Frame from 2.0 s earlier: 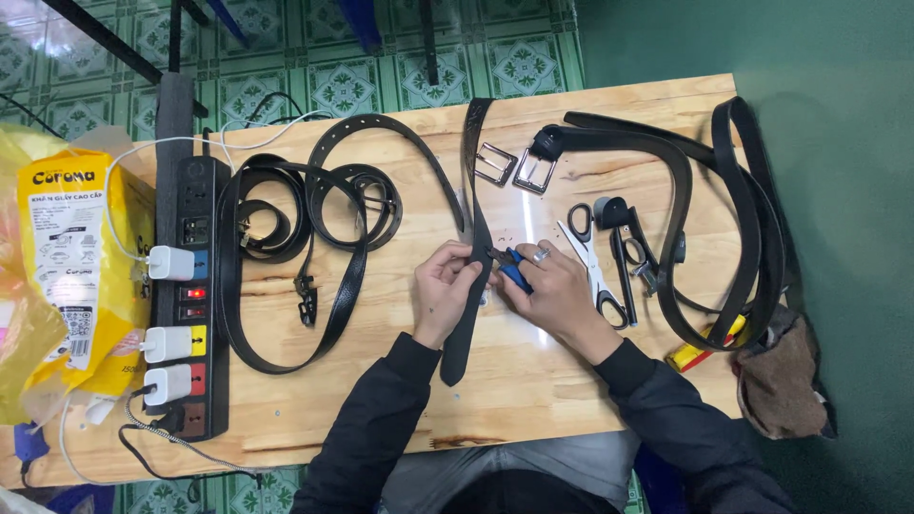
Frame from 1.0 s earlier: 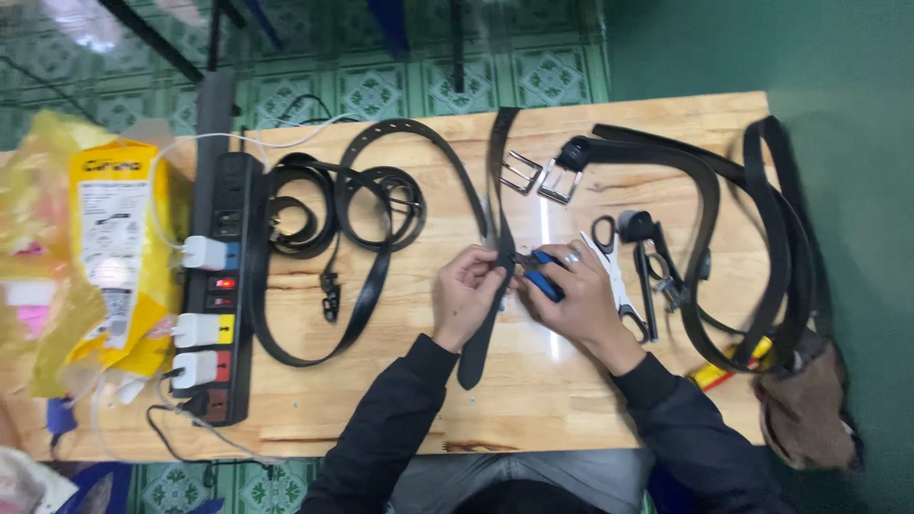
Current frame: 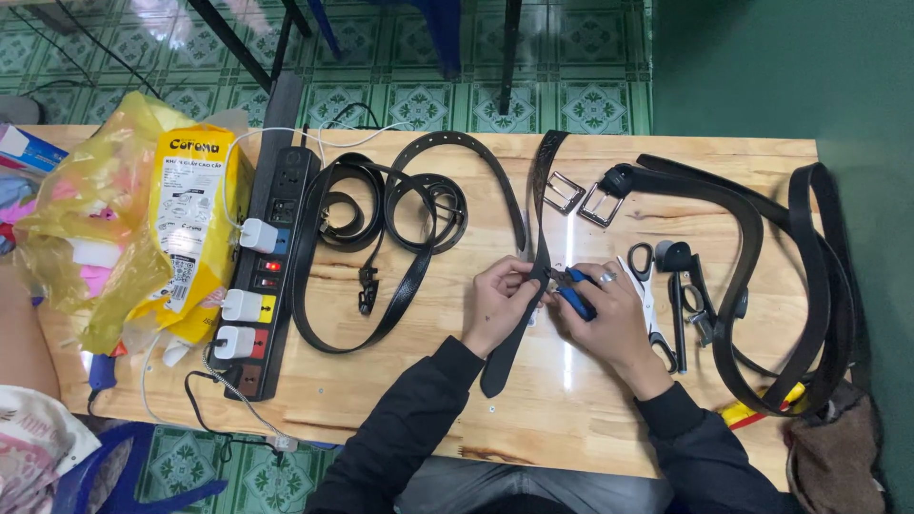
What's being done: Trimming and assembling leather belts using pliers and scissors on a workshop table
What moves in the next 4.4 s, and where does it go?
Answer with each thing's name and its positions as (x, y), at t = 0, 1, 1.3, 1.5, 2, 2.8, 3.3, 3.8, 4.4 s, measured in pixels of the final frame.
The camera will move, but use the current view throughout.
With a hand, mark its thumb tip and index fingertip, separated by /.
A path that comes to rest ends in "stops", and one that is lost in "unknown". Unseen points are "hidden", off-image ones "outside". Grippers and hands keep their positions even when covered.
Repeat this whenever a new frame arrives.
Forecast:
right hand: (554, 291)/(570, 297) (554, 291)/(568, 295) (553, 292)/(567, 295) (554, 291)/(568, 295) (560, 289)/(575, 302) (566, 285)/(577, 290) stops

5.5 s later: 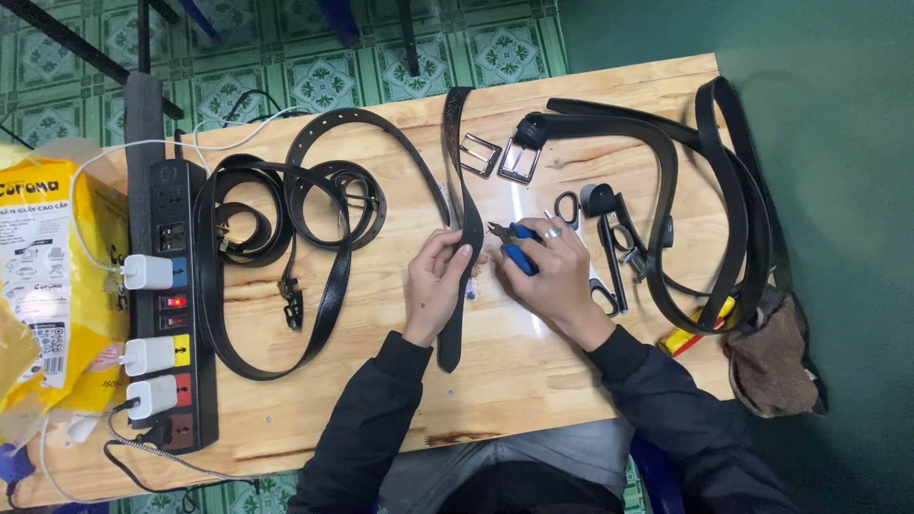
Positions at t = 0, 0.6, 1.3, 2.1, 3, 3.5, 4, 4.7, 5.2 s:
black leather belt strap with lettering: (471, 230) (472, 230) (469, 228) (492, 238) (488, 248) (483, 252) (461, 251) (456, 240) (463, 235)
left hand: (469, 245)/(472, 232) (471, 246)/(476, 232) (464, 241)/(469, 229) (481, 255)/(489, 248) (500, 266)/(491, 256) (491, 268)/(490, 243) (471, 254)/(467, 248) (457, 247)/(444, 221) (470, 253)/(459, 241)
right hand: (503, 245)/(514, 253) (497, 253)/(508, 259) (498, 248)/(508, 257) (479, 271)/(503, 237) (493, 256)/(498, 252) (490, 267)/(497, 262) (490, 257)/(492, 255) (493, 254)/(495, 252) (489, 257)/(500, 256)

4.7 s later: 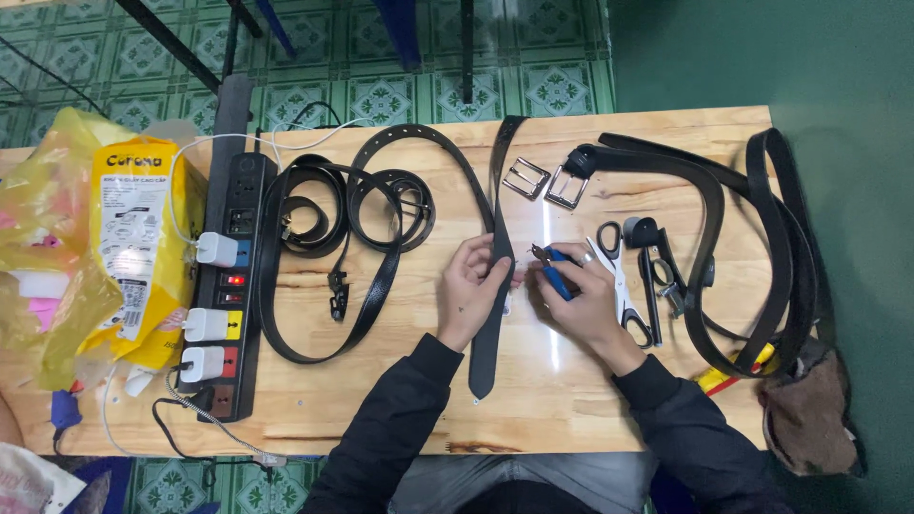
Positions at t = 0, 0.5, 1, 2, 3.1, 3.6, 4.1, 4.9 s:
left hand: (502, 261)/(492, 235) (512, 269)/(503, 256) (514, 267)/(509, 255) (513, 268)/(510, 255) (512, 268)/(509, 257) (508, 261)/(508, 243) (530, 275)/(499, 230) (515, 278)/(508, 268)
right hand: (537, 270)/(540, 268) (535, 272)/(545, 273) (537, 270)/(544, 272) (541, 265)/(554, 278) (533, 274)/(553, 286) (547, 264)/(561, 280) (547, 265)/(562, 272) (542, 269)/(556, 271)

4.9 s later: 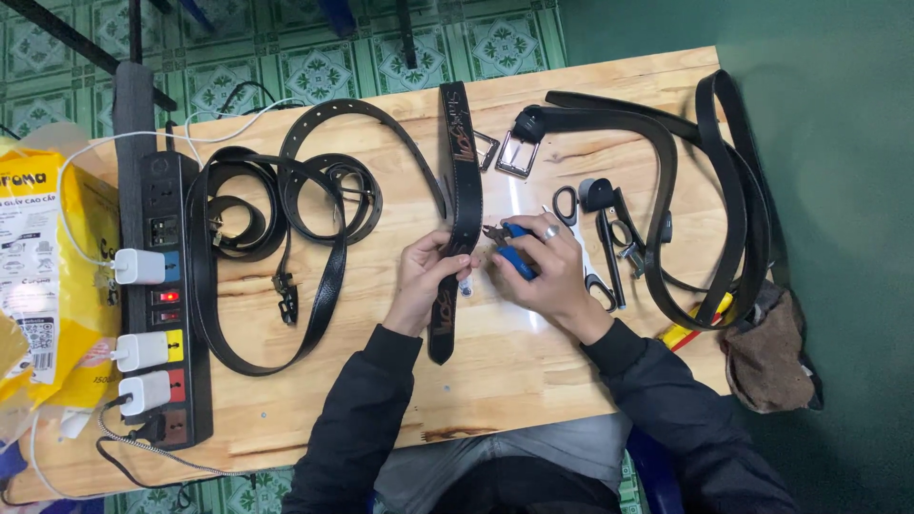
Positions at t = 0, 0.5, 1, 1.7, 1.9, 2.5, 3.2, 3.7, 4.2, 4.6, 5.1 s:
black leather belt strap with lettering: (467, 224) (471, 225) (491, 231) (490, 245) (484, 241) (462, 237) stops
left hand: (471, 258)/(462, 249) (464, 249)/(459, 244) (487, 258)/(484, 252) (492, 264)/(495, 253) (500, 267)/(501, 234) (475, 252)/(465, 226) (463, 242)/(465, 233) stops
right hand: (493, 249)/(509, 249) (491, 258)/(504, 256) (496, 252)/(519, 246) (489, 269)/(494, 242) (490, 270)/(491, 250) (497, 249)/(500, 232) (497, 252)/(508, 251) (495, 258)/(505, 254) (496, 259)/(507, 257) (491, 260)/(512, 260) (501, 249)/(519, 264)

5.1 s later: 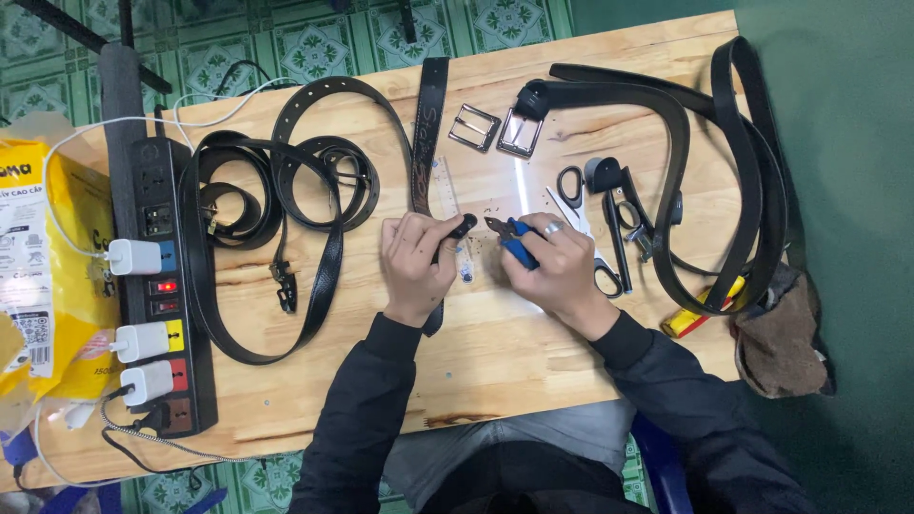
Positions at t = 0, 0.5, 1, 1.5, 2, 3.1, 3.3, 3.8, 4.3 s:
left hand: (461, 227)/(463, 217) (460, 229)/(467, 217) (464, 229)/(469, 216) (468, 230)/(471, 216) (466, 227)/(466, 208) (454, 225)/(442, 189) (452, 226)/(444, 192) (450, 221)/(446, 203) (445, 221)/(428, 188)

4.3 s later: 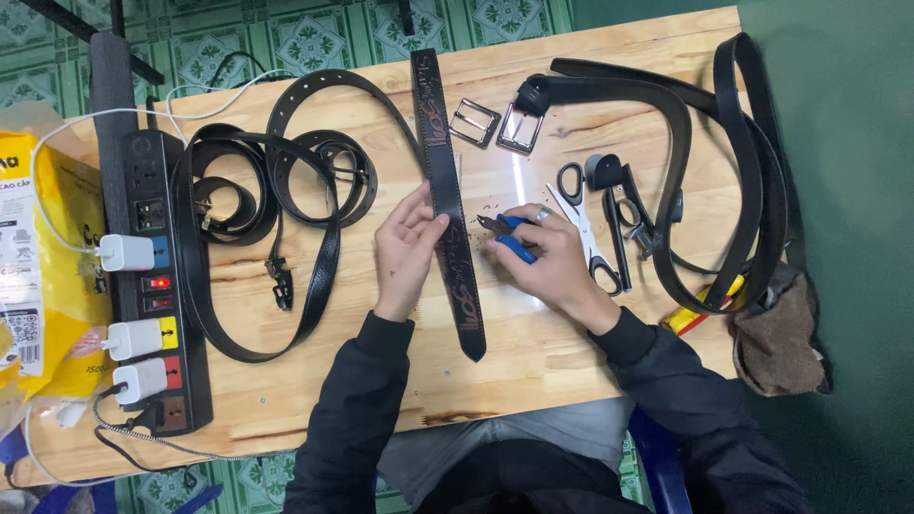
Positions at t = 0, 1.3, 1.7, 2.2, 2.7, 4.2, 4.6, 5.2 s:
black leather belt strap with lettering: (448, 208) (466, 211) (462, 210) (462, 208) (456, 207) (428, 209) (426, 209) (461, 205)
left hand: (444, 219)/(428, 186) (464, 235)/(453, 190) (455, 228)/(442, 186) (456, 225)/(447, 185) (459, 228)/(449, 194) (430, 219)/(410, 183) (436, 220)/(418, 201) (449, 224)/(465, 212)
right hand: (489, 241)/(515, 255) (490, 246)/(497, 247) (504, 237)/(528, 261) (499, 236)/(524, 262) (498, 236)/(518, 260) (495, 238)/(514, 260) (493, 237)/(514, 257) (492, 234)/(516, 245)

